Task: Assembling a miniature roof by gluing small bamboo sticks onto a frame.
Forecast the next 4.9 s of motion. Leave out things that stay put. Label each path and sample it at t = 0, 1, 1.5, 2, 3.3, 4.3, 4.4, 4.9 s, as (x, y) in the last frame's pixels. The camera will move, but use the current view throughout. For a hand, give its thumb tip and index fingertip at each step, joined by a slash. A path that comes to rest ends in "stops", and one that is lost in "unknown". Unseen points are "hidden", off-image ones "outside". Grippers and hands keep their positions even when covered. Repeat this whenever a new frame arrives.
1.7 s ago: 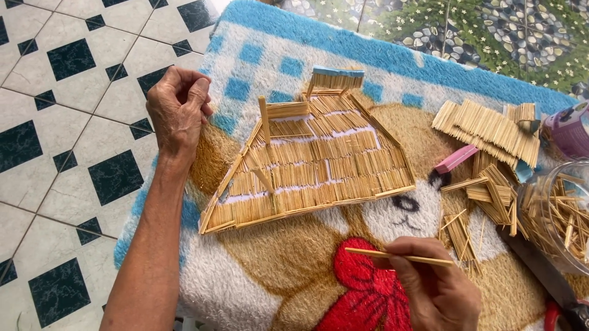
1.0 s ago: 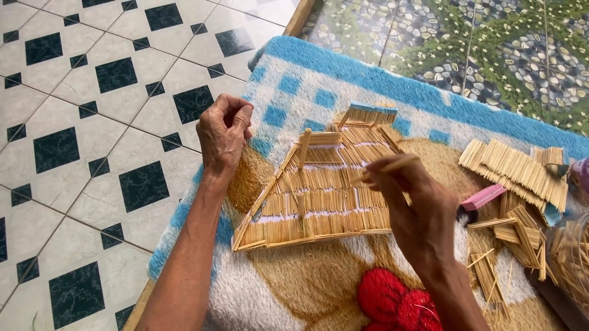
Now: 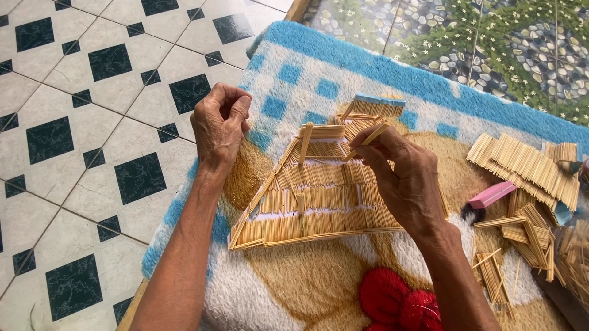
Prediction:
flat bamboo stick: (366, 143) (371, 286) stops
small white glue bottle: hidden outside outside outside (363, 132) (353, 135) (355, 134) (361, 130)
left hand: (247, 97)/(248, 101) (232, 100)/(233, 100) (236, 100)/(235, 99) (247, 98)/(248, 100) (243, 97)/(244, 103) stops
right hand: (358, 148)/(354, 146) outside outside outside/(587, 152) (358, 138)/(374, 117) (347, 147)/(367, 118) (349, 146)/(368, 118) (352, 141)/(376, 111)

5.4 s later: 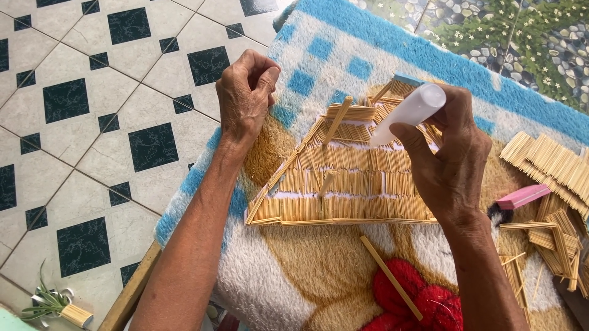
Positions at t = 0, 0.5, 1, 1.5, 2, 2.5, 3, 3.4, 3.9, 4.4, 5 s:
right hand: (392, 124)/(428, 95) (394, 125)/(427, 98) (391, 124)/(421, 103) (389, 123)/(418, 102) (391, 124)/(419, 104) (391, 125)/(420, 103) (388, 125)/(414, 102) (387, 123)/(414, 102) (386, 121)/(414, 101) (388, 124)/(418, 98) (391, 123)/(424, 96)

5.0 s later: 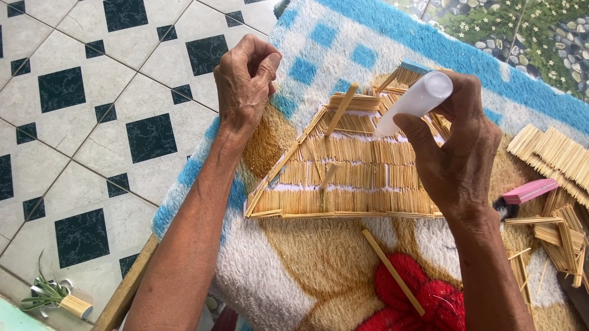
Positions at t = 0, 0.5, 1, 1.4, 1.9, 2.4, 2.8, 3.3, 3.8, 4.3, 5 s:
flat bamboo stick: (393, 272) (393, 272) (393, 272) (393, 272) (393, 272) (423, 211) (456, 144) (425, 117) (419, 116) (411, 120) (415, 116)
small white glue bottle: (415, 103) (454, 91) outside outside hidden hidden hidden hidden hidden hidden hidden
right hand: (397, 113)/(433, 84) (433, 98)/(473, 75) outside outside (440, 310)/(435, 300) (416, 293)/(414, 281) (433, 151)/(434, 149) (402, 120)/(414, 121) (400, 119)/(406, 114) (397, 123)/(401, 120) (402, 120)/(412, 123)

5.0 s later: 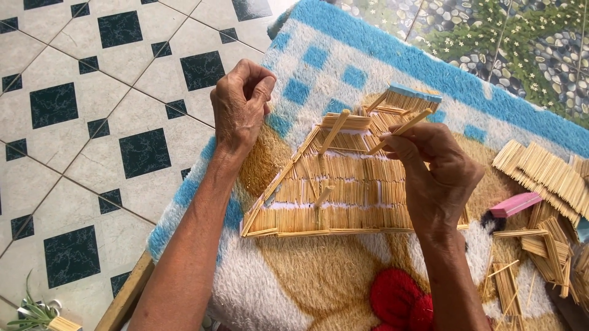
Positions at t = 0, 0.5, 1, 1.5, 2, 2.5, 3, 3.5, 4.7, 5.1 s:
left hand: (271, 77)/(271, 85) (271, 77)/(271, 85) (270, 76)/(273, 84) (271, 75)/(272, 84) (270, 75)/(271, 84) (272, 76)/(273, 82) (276, 75)/(277, 77) (277, 73)/(278, 75) (278, 78)/(279, 80) (279, 77)/(279, 80)
right hand: (388, 136)/(397, 139) (384, 138)/(386, 144) (382, 137)/(385, 141) (381, 135)/(386, 142) (381, 135)/(386, 144) (376, 137)/(386, 141) (379, 132)/(385, 137) stops

